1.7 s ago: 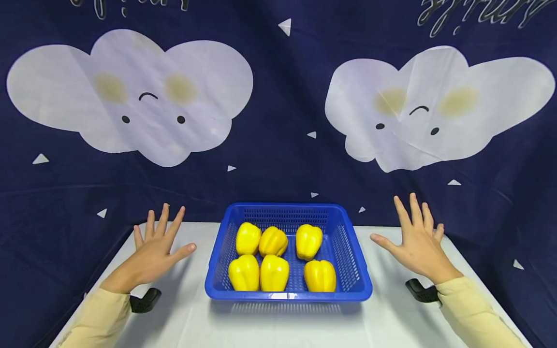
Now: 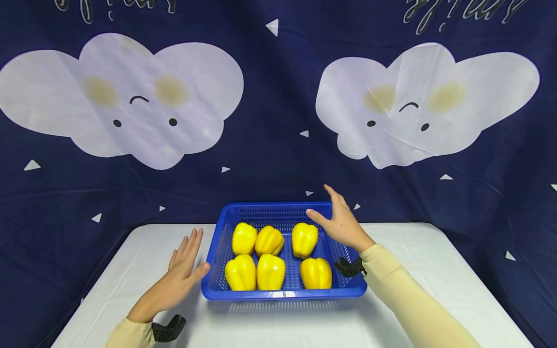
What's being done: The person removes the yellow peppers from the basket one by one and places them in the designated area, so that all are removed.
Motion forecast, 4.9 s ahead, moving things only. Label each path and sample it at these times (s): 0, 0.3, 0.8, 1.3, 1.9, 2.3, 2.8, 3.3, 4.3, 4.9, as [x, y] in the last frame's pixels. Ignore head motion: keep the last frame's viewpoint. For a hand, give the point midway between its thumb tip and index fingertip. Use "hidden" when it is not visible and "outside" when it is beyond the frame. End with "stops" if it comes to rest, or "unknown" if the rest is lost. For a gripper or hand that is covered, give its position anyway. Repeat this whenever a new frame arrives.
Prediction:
yellow bell pepper: [305, 240] [305, 240] [305, 240] [305, 240] [303, 240] [303, 240] [302, 238] [301, 234] [316, 231] [334, 226]
left hand: [206, 246] [209, 249] [212, 254] [215, 260] [219, 263] stops
right hand: [319, 198] [311, 202] [306, 216] [304, 230] [303, 239] [302, 240] [301, 239] [303, 235] [315, 231] [335, 228]

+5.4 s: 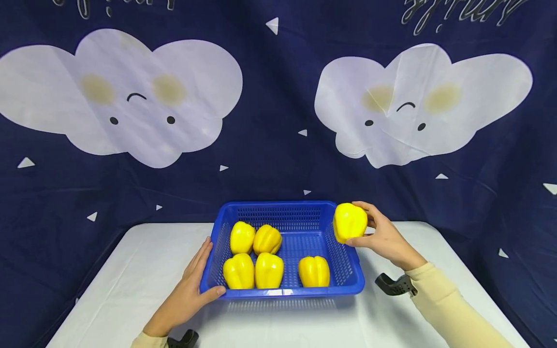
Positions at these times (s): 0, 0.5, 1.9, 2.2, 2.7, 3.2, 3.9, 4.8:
yellow bell pepper: [350, 223] [364, 221] [365, 231] [362, 232] stops
right hand: [351, 223] [368, 218] [370, 229] [367, 230] [366, 232] [369, 233] [375, 218] [341, 205]

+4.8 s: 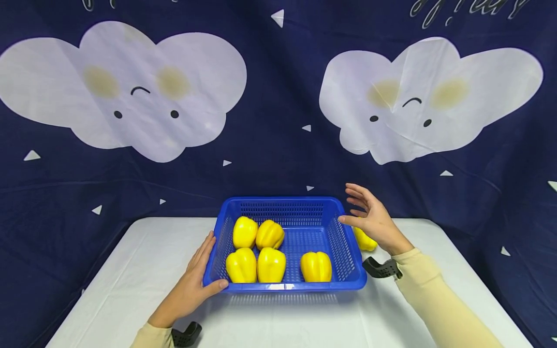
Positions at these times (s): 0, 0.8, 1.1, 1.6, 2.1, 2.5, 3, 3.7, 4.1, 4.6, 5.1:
yellow bell pepper: [270, 235] [270, 235] [270, 235] [270, 235] [270, 235] [270, 235] [270, 234] [270, 233] [270, 231] [271, 226] [276, 223]
right hand: [344, 201] [298, 207] [286, 209] [271, 213] [272, 221] [269, 228] [267, 232] [268, 232] [269, 230] [271, 224] [276, 223]

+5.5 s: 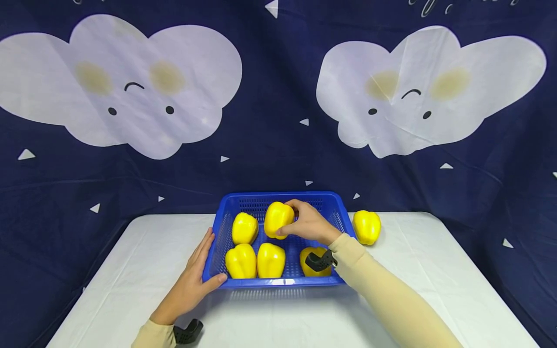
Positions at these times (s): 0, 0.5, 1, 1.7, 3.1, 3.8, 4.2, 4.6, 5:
yellow bell pepper: [279, 220] [289, 220] [301, 223] [318, 222] [358, 219] [372, 218] [380, 215] [387, 215] [392, 217]
right hand: [280, 221] [291, 219] [304, 221] [323, 219] [366, 216] [380, 214] [388, 212] [395, 212] [400, 215]

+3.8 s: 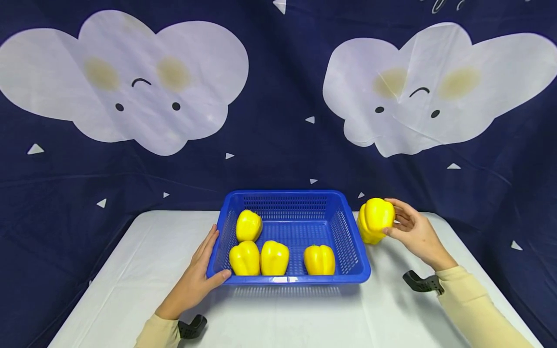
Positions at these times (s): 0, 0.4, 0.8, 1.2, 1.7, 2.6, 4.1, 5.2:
yellow bell pepper: [377, 217] [385, 215] [392, 215] [397, 217] [402, 220] [402, 228] stops
right hand: [385, 214] [393, 212] [400, 212] [405, 215] [410, 218] [410, 226] [405, 226] [383, 201]

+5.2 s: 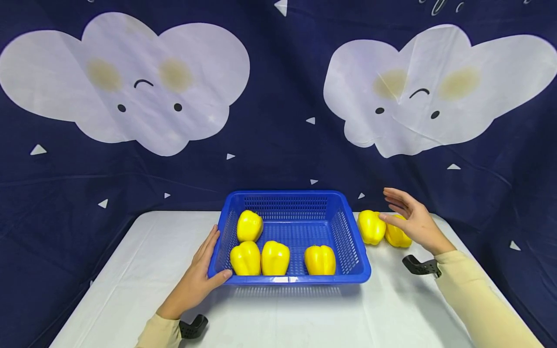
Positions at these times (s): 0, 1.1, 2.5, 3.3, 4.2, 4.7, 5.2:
right hand: [383, 202] [320, 200] [260, 206] [250, 213] [247, 224] stops

